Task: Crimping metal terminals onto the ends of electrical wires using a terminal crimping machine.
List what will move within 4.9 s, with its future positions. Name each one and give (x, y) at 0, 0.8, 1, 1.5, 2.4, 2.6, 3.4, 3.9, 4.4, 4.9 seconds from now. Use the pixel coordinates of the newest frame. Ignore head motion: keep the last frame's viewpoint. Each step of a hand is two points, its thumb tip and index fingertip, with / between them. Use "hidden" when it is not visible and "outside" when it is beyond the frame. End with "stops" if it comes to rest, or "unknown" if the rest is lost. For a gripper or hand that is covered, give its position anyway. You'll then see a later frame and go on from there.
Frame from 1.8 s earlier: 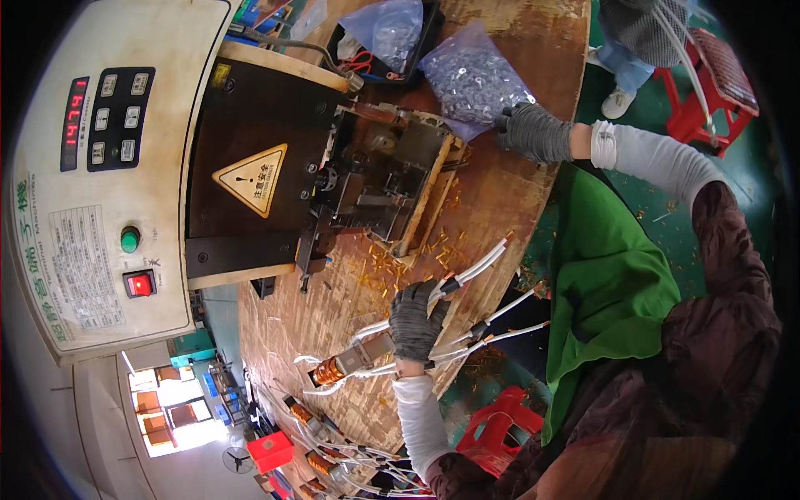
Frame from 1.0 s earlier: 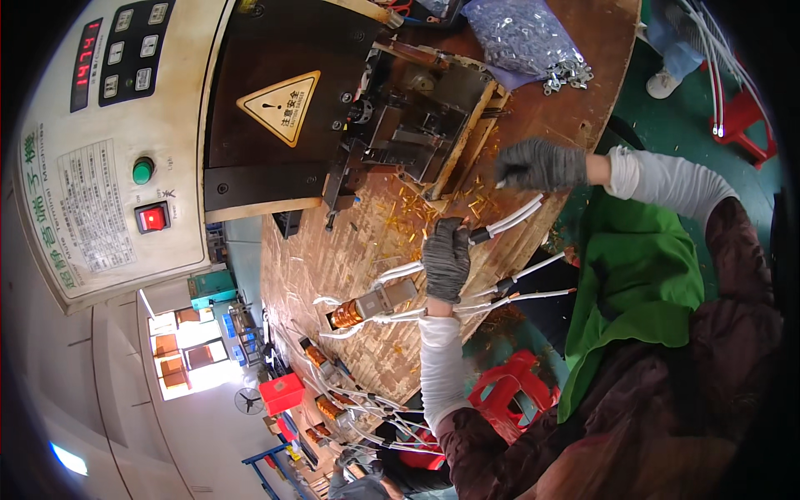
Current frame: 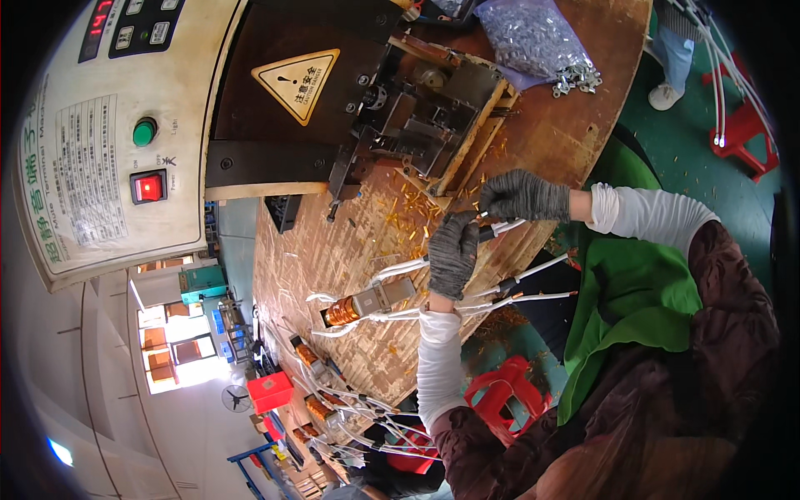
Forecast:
copper coil transformer with white wires: (366, 302) (365, 304) (364, 299) (368, 302) (382, 284) (384, 286) (386, 286) (382, 285) (371, 287) (407, 272)
silver ring terminal: (484, 214) (478, 219) hidden hidden (482, 169) (485, 171) (479, 165) (461, 152) (443, 145) (433, 147)
left hand: (472, 223)/(473, 215) (478, 226)/(475, 212) (459, 246)/(448, 220) (363, 309)/(355, 289) (387, 305)/(374, 282) (385, 301)/(372, 278) (452, 223)/(443, 201) (435, 206)/(432, 187) (419, 198)/(423, 188) (409, 199)/(416, 184)
right hand: (492, 214)/(485, 210) (489, 213)/(485, 207) (496, 216)/(495, 213) (486, 226)/(485, 226) (487, 165)/(483, 165) (494, 167)/(483, 168) (484, 162)/(477, 158) (465, 151)/(458, 147) (449, 142)/(442, 136) (443, 137)/(437, 131)

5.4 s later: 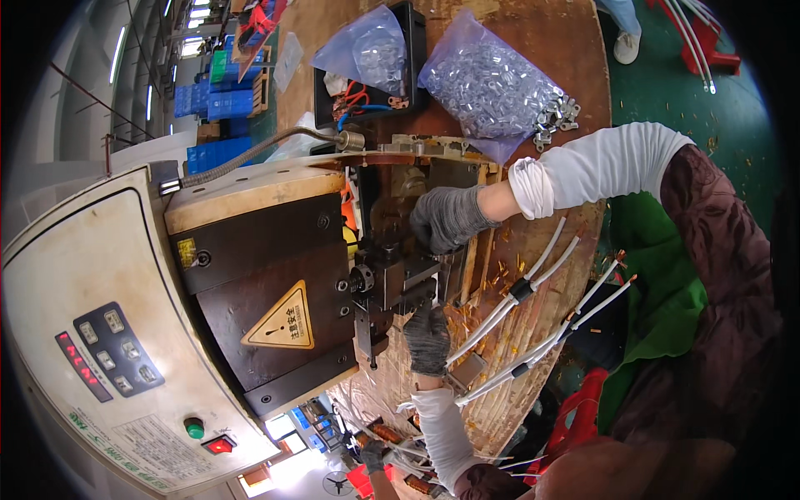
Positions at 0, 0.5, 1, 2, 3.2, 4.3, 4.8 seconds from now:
copper coil transformer with white wires: (460, 375) (458, 370) (458, 372) (458, 371) (449, 382) (440, 386) (437, 389)
left hand: (432, 309)/(436, 302) (429, 312)/(430, 303) (427, 316)/(432, 311) (432, 313)/(432, 303) (425, 379)/(419, 371) (447, 396)/(423, 386) (415, 422)/(390, 416)
right hand: (442, 247)/(436, 243) (443, 247)/(441, 242) (444, 246)/(440, 240) (449, 245)/(439, 238) (564, 210)/(552, 199) (543, 214)/(538, 209) (552, 197)/(550, 191)

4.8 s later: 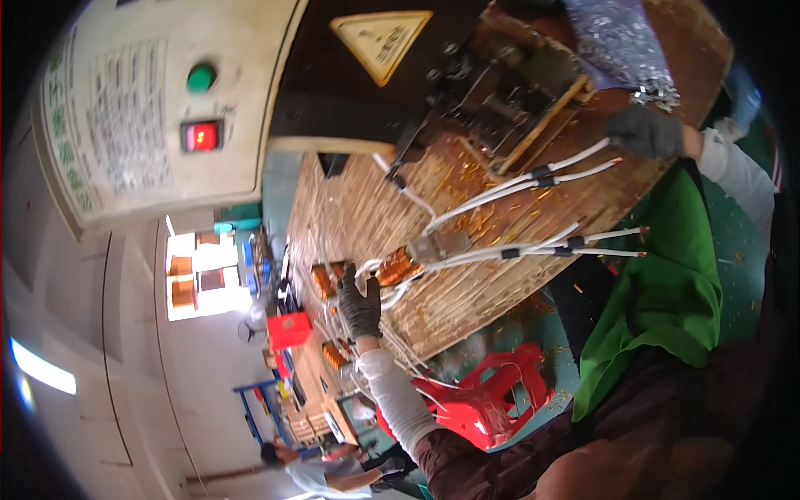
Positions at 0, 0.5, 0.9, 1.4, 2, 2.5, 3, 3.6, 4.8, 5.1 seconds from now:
copper coil transformer with white wires: (424, 251) (430, 248) (432, 246) (424, 245) (415, 259) (409, 267) (419, 261) stops
left hand: (376, 282)/(356, 265) (415, 290)/(374, 275) (389, 306)/(389, 303) (359, 287)/(364, 286) (382, 250)/(388, 247) (520, 200)/(531, 175) (537, 174)/(544, 161) (551, 186)/(559, 176) (555, 164)/(559, 153) (552, 159)/(552, 152)
right hand: (617, 144)/(617, 141) (625, 146)/(625, 142) (625, 142)/(624, 136) (632, 149)/(633, 144) (586, 164)/(586, 163) (570, 162)/(579, 155) (574, 155)/(573, 142) (633, 140)/(627, 129) (594, 139)/(587, 130) (585, 152)/(579, 146)

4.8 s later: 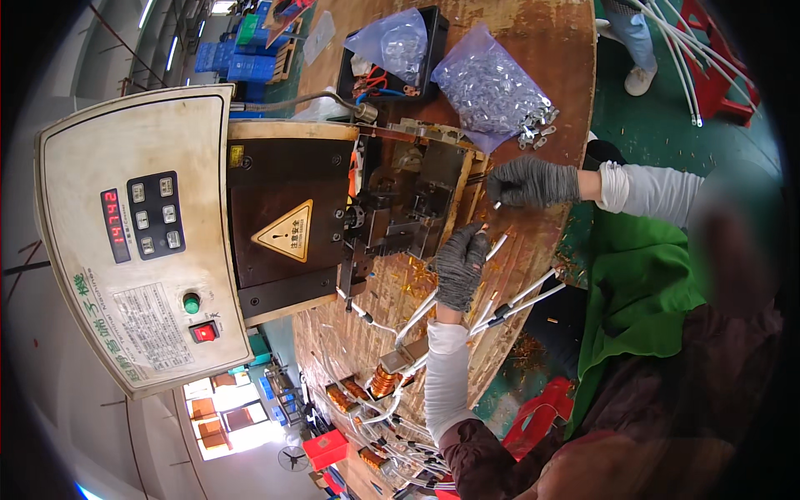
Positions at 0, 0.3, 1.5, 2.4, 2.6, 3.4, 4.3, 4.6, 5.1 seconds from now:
silver ring terminal: (498, 205) (490, 217) (487, 230) (478, 222) (487, 218) (478, 214) (465, 225) (456, 222) (434, 220)
left hand: (480, 236)/(481, 224) (475, 234)/(475, 226) (485, 240)/(482, 226) (452, 282)/(442, 264) (423, 325)/(407, 310) (411, 382)/(389, 371) (455, 281)/(438, 262) (448, 281)/(439, 253) (427, 279)/(424, 260)
right hand: (502, 200)/(493, 195) (497, 216)/(492, 212) (496, 224)/(493, 218) (483, 220)/(479, 219) (492, 217)/(486, 214) (486, 209)/(480, 208) (471, 221)/(464, 221) (458, 217)/(451, 217) (437, 212)/(432, 213)

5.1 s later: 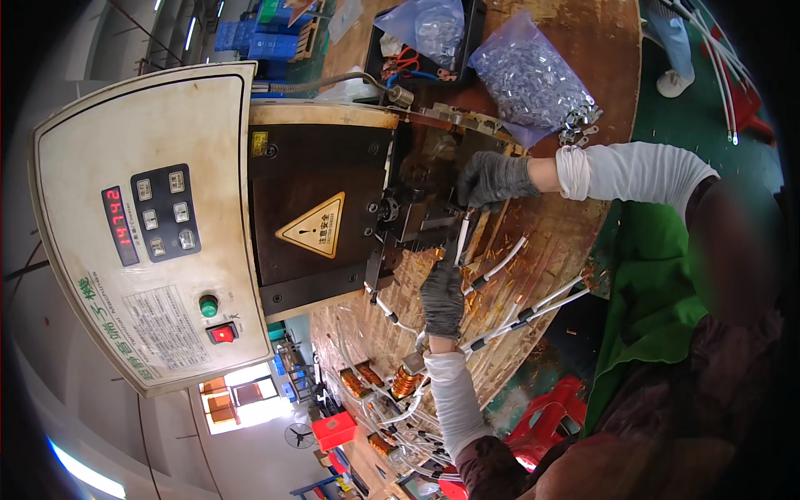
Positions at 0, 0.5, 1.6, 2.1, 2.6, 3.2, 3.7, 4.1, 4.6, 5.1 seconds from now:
copper coil transformer with white wires: (415, 364) (418, 355) (424, 356) (418, 361) (419, 365) (413, 366) (414, 369) (423, 357) (429, 351) (432, 351)
silver ring terminal: (469, 211) (505, 205) (499, 206) (496, 215) (483, 216) (455, 216) hidden hidden hidden hidden
left hand: (455, 271)/(453, 251) (412, 351)/(393, 333) (430, 378)/(407, 364) (422, 370)/(400, 355) (481, 269)/(468, 244) (443, 263)/(441, 243) (434, 267)/(432, 248) stops
right hand: (473, 204)/(467, 204) (505, 195)/(499, 193) (498, 198)/(494, 196) (495, 207)/(493, 205) (483, 212)/(478, 211) (460, 205)/(453, 201) (457, 202)/(450, 201) (457, 203)/(454, 201) stops

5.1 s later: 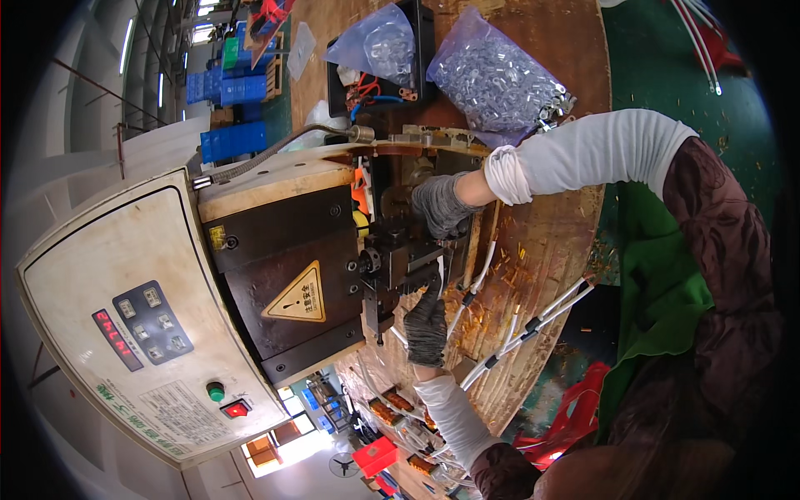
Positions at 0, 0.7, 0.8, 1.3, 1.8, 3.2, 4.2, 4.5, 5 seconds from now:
copper coil transformer with white wires: (452, 377) (453, 375) (453, 376) (432, 403) (435, 408) (440, 395) stops
left hand: (434, 302)/(433, 279) (438, 304)/(436, 281) (436, 302)/(434, 280) (447, 341)/(449, 325) (362, 326)/(354, 319) (511, 274)/(512, 259) stops
right hand: (445, 235)/(446, 228) (447, 233)/(445, 230) (443, 235)/(444, 234) (473, 188)/(473, 191) (536, 183)/(535, 182) (533, 246)/(538, 238) (521, 250)/(537, 241) (566, 142)/(555, 130) (545, 162)/(533, 155)

